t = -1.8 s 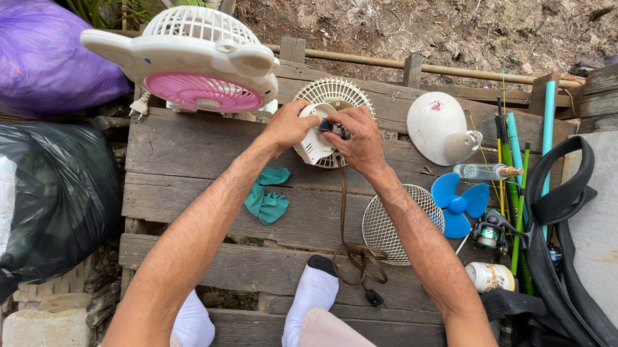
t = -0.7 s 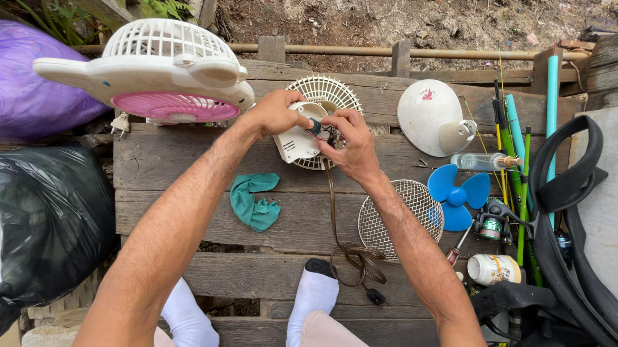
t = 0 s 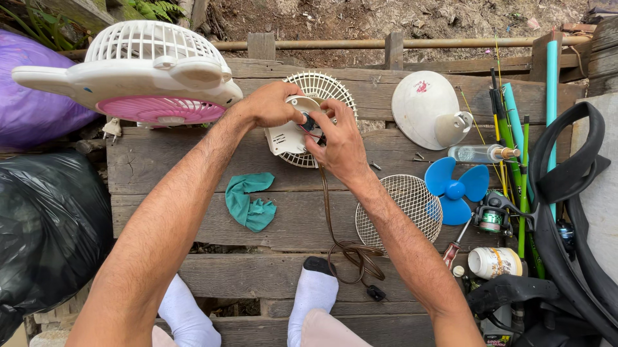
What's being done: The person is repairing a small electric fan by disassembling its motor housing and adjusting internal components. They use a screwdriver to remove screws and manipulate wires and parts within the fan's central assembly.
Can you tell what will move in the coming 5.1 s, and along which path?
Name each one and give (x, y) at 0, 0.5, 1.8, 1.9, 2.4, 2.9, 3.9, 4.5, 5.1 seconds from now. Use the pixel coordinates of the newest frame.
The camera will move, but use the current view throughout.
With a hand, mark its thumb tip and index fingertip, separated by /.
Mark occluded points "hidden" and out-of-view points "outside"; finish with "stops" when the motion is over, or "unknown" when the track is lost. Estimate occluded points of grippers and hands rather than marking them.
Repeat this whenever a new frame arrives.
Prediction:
left hand: (301, 123)/(304, 107) (305, 122)/(309, 103) (320, 107)/(314, 87) (319, 100)/(315, 82) (321, 109)/(313, 84) (361, 147)/(364, 130) (437, 272)/(443, 263) (459, 280)/(466, 274) (455, 282)/(465, 274)
right hand: (309, 138)/(313, 116) (307, 139)/(314, 116) (313, 133)/(319, 109) (311, 133)/(320, 107) (319, 142)/(326, 111) (399, 165)/(407, 149) (461, 298)/(464, 289) (452, 286)/(455, 286) (451, 283)/(455, 280)

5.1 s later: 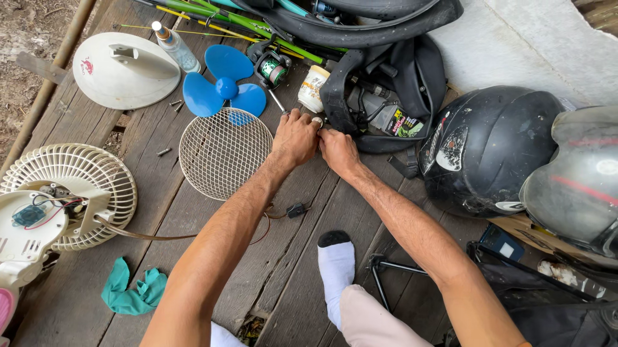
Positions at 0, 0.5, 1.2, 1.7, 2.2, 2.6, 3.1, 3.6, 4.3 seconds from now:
red-handled screwdriver: (280, 106) (280, 106) (280, 106) (277, 124) (284, 133) (278, 161) (273, 178) (250, 144) (19, 166)
small screw: hidden hidden hidden (244, 133) (228, 130) (227, 123) (205, 118) (185, 127) (14, 176)
left hand: (315, 139)/(315, 126) (308, 147)/(305, 138) (273, 131)/(271, 128) (244, 133)/(239, 133) (227, 134)/(224, 134) (215, 110)/(218, 110) (202, 118)/(202, 114) (170, 131)/(188, 125) outside/(17, 175)
right hand: (321, 141)/(321, 135) (314, 137)/(313, 139) (289, 123)/(279, 124) (273, 127)/(270, 103) (280, 135)/(275, 112) (265, 164)/(258, 143) (252, 167)/(236, 156) (204, 152)/(196, 129) outside

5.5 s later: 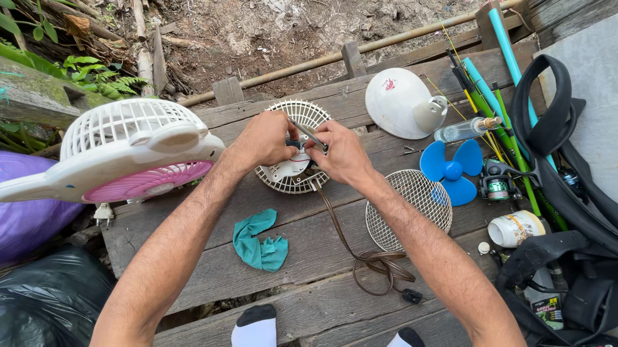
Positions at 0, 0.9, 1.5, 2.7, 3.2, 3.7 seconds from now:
red-handled screwdriver: (321, 144) (316, 142) (323, 132) (333, 136) (345, 160) (342, 171)
right hand: (309, 152)/(309, 148) (305, 148)/(309, 144) (307, 146)/(314, 142) (309, 149)/(326, 143) (334, 165)/(329, 135) (340, 181)/(338, 164)

